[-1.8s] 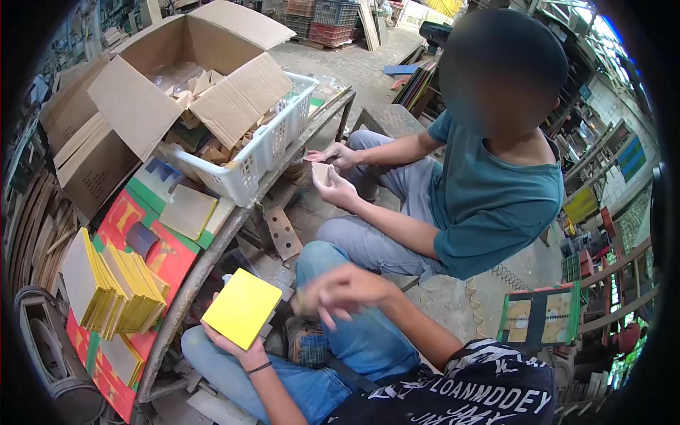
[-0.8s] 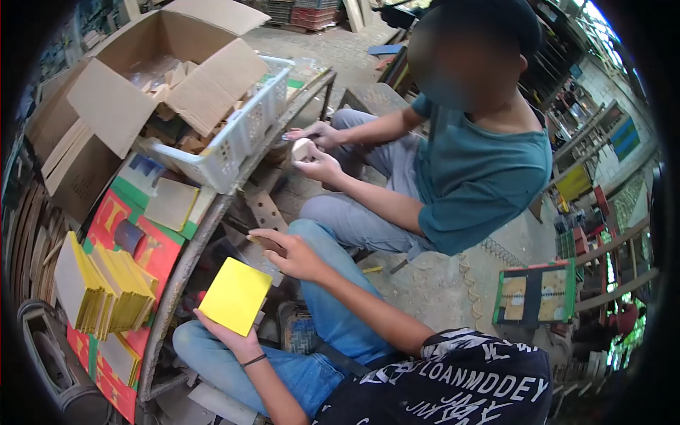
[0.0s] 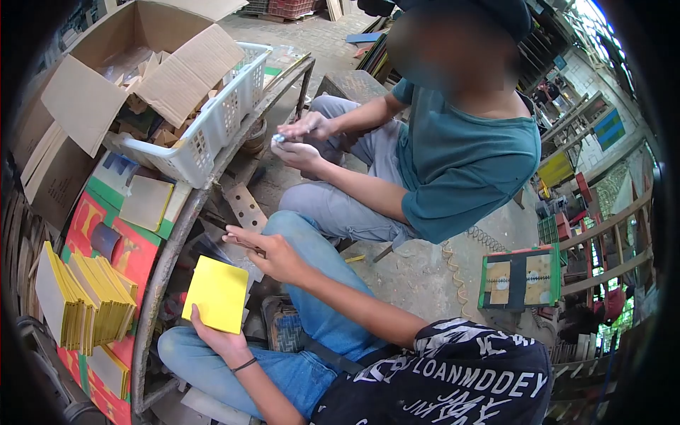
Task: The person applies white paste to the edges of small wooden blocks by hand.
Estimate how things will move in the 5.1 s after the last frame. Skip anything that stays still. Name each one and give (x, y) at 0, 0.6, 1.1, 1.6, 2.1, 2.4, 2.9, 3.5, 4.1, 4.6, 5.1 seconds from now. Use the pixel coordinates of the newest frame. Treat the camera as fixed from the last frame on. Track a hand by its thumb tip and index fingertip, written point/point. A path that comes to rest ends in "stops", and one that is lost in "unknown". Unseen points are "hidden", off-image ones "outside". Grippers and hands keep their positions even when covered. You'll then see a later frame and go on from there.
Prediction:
yellow rectangular board: (217, 294) (218, 288) (217, 285) (222, 284) (223, 284) (225, 283) (225, 288) (223, 284) (220, 281) (222, 289) (218, 293)
small folded piece of sandpaper: (240, 242) (242, 244) (245, 251) (246, 250) (229, 253) (226, 250) (215, 260) hidden hidden (255, 238) (255, 277)
left hand: (190, 306)/(199, 290) (209, 300)/(209, 290) (211, 299)/(211, 288) (219, 297)/(214, 286) (222, 296)/(215, 286) (227, 293)/(220, 282) (232, 291)/(223, 273) (234, 291)/(228, 277) (237, 297)/(231, 283) (192, 311)/(202, 288) (186, 322)/(195, 295)
right hand: (247, 253)/(232, 226) (248, 254)/(234, 232) (246, 259)/(229, 234) (245, 255)/(234, 242) (245, 265)/(228, 252) (246, 268)/(224, 252) (240, 271)/(216, 260) (238, 281)/(217, 270) (240, 287)/(220, 275) (268, 254)/(257, 248) (240, 278)/(243, 272)

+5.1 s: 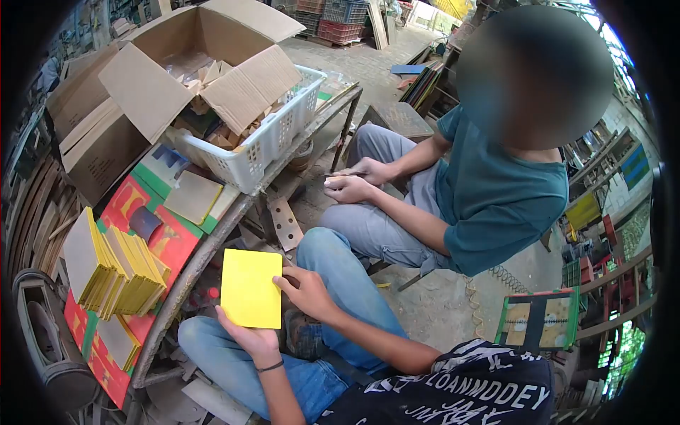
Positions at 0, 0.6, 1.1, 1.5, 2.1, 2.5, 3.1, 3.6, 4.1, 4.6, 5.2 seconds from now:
yellow rectangular board: (252, 289) (262, 298) (270, 286) (244, 264) (226, 284) (245, 271) (238, 284) (240, 294) (241, 300) stops
small folded piece of sandpaper: (290, 279) (251, 247) (256, 236) (276, 228) (246, 271) (253, 239) (251, 243) (243, 255) (233, 259) (238, 269) (239, 276)
left hand: (216, 309)/(229, 287) (233, 311)/(250, 304) (257, 296)/(249, 278) (246, 270)/(238, 257) (244, 292)/(235, 280) (253, 285)/(245, 275) (201, 296)/(221, 269) (196, 299)/(222, 269) (197, 296)/(226, 271) (196, 292)/(217, 268) (199, 289)/(222, 269)
right hand: (276, 278)/(279, 274) (260, 266)/(261, 265) (269, 252)/(266, 254) (280, 234)/(270, 209) (257, 274)/(238, 266) (263, 243)/(248, 230) (252, 249)/(240, 233) (251, 262)/(235, 246) (252, 275)/(228, 267) (255, 284)/(230, 272) (255, 289)/(233, 276)

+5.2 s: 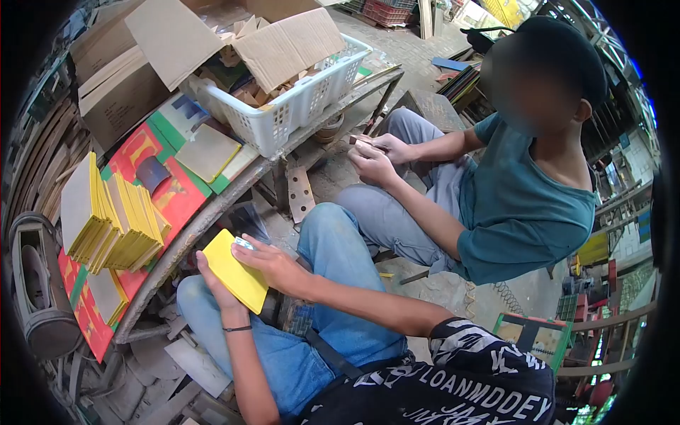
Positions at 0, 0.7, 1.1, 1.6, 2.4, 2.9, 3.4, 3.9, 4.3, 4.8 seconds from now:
yellow rectangular board: (236, 271) (238, 269) (231, 272) (237, 267) (235, 267) (235, 263) (231, 256) (231, 263) (239, 269) (237, 267)
right hand: (258, 261)/(236, 244) (256, 258)/(234, 243) (255, 266)/(234, 251) (256, 266)/(238, 247) (249, 267)/(232, 248) (242, 263)/(228, 245) (237, 264)/(220, 245) (244, 261)/(226, 243) (239, 259)/(225, 239) (238, 263)/(223, 241)

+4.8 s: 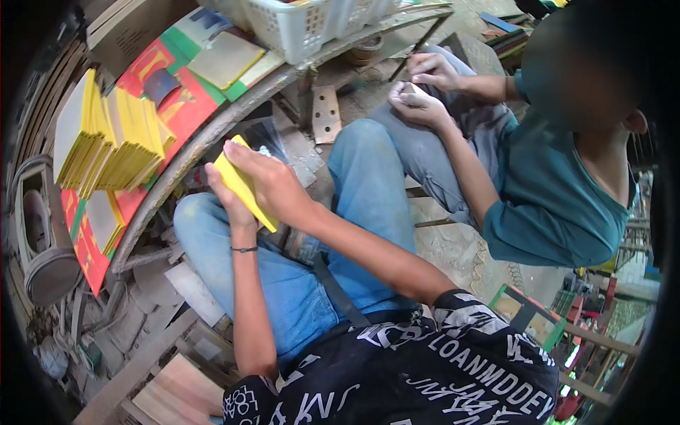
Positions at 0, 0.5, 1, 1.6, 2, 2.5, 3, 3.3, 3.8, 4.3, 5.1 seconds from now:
yellow rectangular board: (244, 183) (241, 180) (239, 180) (247, 185) (241, 186) (232, 185) (228, 184) (229, 184) (227, 184) (226, 189) (257, 170)
left hand: (203, 168)/(235, 145) (201, 170)/(234, 146) (192, 174)/(223, 147) (198, 176)/(232, 148) (196, 177)/(229, 147) (186, 184)/(217, 151) (186, 186)/(217, 159) (186, 186)/(218, 155) (186, 185)/(216, 154) (178, 188)/(213, 153) (185, 188)/(225, 154)
right hand: (246, 177)/(229, 151) (241, 182)/(226, 156) (245, 175)/(233, 150) (242, 168)/(236, 147) (232, 175)/(222, 154) (221, 176)/(210, 166) (231, 203)/(221, 176) (232, 200)/(223, 182) (235, 197)/(221, 177) (244, 206)/(228, 182) (295, 165)/(289, 170)

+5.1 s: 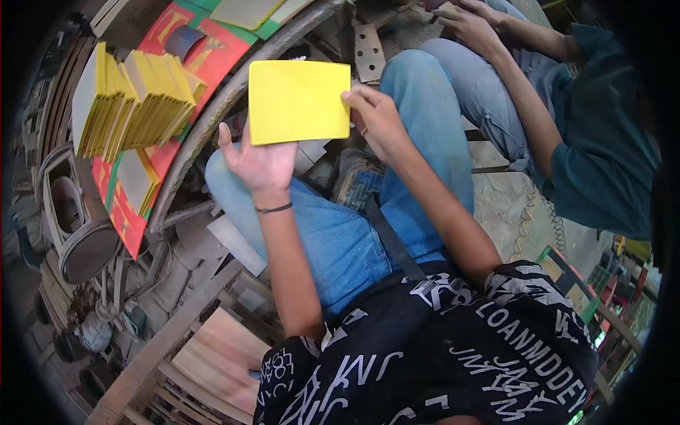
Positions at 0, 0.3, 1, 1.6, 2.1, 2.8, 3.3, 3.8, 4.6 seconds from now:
yellow rectangular board: (300, 102) (316, 108) (276, 98) (282, 93) (273, 97) (274, 99) (277, 96) (329, 116) (293, 128)
small folded piece of sandpaper: hidden hidden hidden hidden hidden hidden (324, 100) (347, 58) (310, 78)
left hand: (218, 127)/(262, 88) (301, 126)/(299, 105) (270, 108)/(277, 96) (286, 105)/(293, 100) (272, 109)/(284, 100) (264, 111)/(273, 99) (236, 122)/(259, 95) (283, 111)/(318, 93) (255, 120)/(278, 96)
right hand: (342, 96)/(335, 102) (360, 83)/(352, 81) (318, 147)/(293, 122) (314, 126)/(299, 97) (307, 128)/(291, 104) (308, 126)/(289, 102) (325, 88)/(314, 95) (344, 70)/(337, 75) (323, 101)/(299, 83)

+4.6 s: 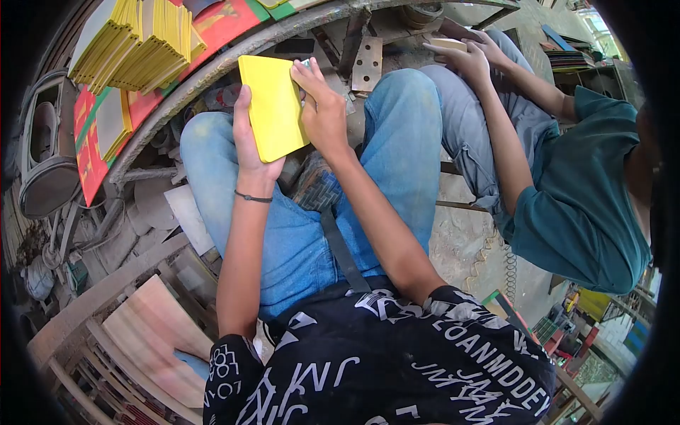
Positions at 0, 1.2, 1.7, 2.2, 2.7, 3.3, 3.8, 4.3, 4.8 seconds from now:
yellow rectangular board: (274, 107) (277, 110) (262, 106) (248, 109) (251, 108) (249, 111) (259, 112) (258, 113) (263, 116)
left hand: (241, 88)/(271, 73) (246, 88)/(277, 78) (239, 89)/(268, 77) (218, 94)/(254, 81) (219, 94)/(257, 80) (214, 101)/(248, 87) (226, 96)/(261, 90) (229, 96)/(265, 89) (236, 93)/(263, 82)
right hand: (311, 91)/(294, 67) (304, 103)/(295, 76) (291, 110)/(281, 85) (274, 149)/(255, 122) (279, 145)/(254, 117) (264, 140)/(235, 113) (266, 149)/(240, 120) (266, 159)/(241, 131) (260, 112)/(248, 82)

